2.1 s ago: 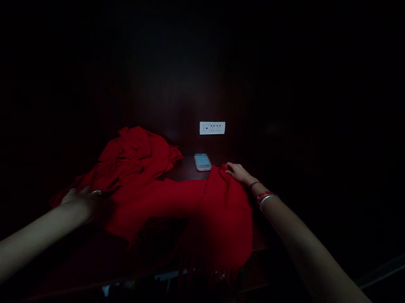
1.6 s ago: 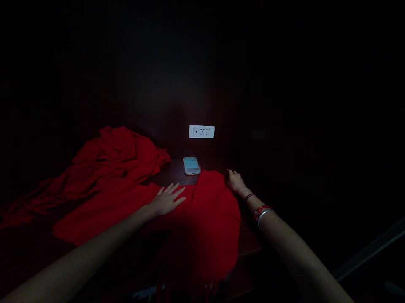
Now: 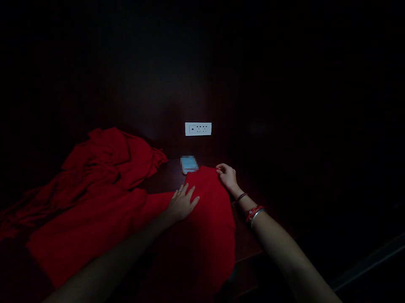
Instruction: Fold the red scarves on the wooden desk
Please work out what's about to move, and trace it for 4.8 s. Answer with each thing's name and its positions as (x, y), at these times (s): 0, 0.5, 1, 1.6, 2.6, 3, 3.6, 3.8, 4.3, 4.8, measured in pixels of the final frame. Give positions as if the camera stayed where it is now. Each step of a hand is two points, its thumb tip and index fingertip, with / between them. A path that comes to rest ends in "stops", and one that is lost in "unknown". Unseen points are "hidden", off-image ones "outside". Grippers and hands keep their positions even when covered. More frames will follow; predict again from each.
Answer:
left hand: (198, 198)/(194, 188) (196, 200)/(188, 187) (174, 184)/(177, 174) (185, 201)/(180, 184) (187, 203)/(181, 186) (192, 206)/(179, 184) (190, 211)/(180, 187) (184, 218)/(179, 190) (185, 216)/(175, 189) (190, 212)/(184, 191)
right hand: (218, 170)/(215, 168) (224, 175)/(221, 172) (216, 177)/(213, 173) (218, 191)/(224, 178) (223, 234)/(229, 237) (226, 230)/(233, 236) (231, 222)/(238, 216) (209, 221)/(210, 202) (211, 209)/(210, 193) (226, 213)/(218, 208)

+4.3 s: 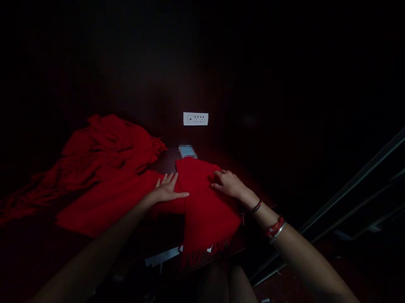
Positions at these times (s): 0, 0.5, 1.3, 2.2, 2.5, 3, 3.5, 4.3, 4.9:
left hand: (188, 194)/(177, 174) (193, 191)/(186, 175) (190, 192)/(187, 181) (192, 192)/(188, 175) (192, 187)/(189, 181) (194, 188)/(191, 178) (193, 188)/(189, 178) (192, 189)/(187, 180) (168, 184)/(164, 175)
right hand: (211, 187)/(210, 175) (223, 190)/(217, 187) (232, 194)/(223, 192) (222, 176)/(221, 178) (214, 177)/(215, 169) (203, 167)/(202, 168) (193, 160)/(194, 158) (188, 156)/(186, 154) (183, 175)/(192, 175)

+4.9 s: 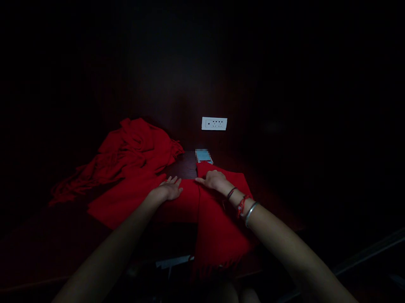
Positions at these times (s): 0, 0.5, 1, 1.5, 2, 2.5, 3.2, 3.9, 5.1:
red fringed scarf: (193, 202) (192, 203) (175, 202) (174, 206) (169, 210) (176, 209) (173, 214) (176, 215) (176, 209)
left hand: (182, 187)/(179, 177) (182, 190)/(181, 181) (118, 199)/(123, 189) (204, 204)/(204, 189) (166, 173)/(164, 173) (181, 173)/(181, 164) (195, 206)/(195, 183) (196, 206)/(196, 184) (192, 194)/(191, 181)
right hand: (197, 179)/(207, 180) (205, 179)/(205, 175) (251, 184)/(252, 182) (248, 177)/(247, 170) (187, 179)/(184, 171) (213, 189)/(219, 176) (222, 216)/(221, 193) (225, 207)/(216, 199) (204, 183)/(209, 174)

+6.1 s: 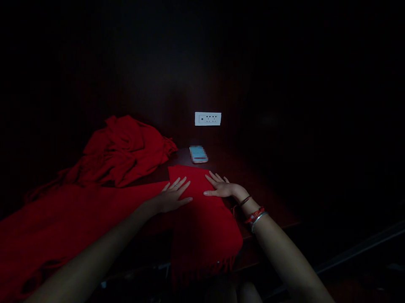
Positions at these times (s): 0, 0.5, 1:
right hand: (204, 195)/(205, 176) (222, 204)/(219, 187) unknown

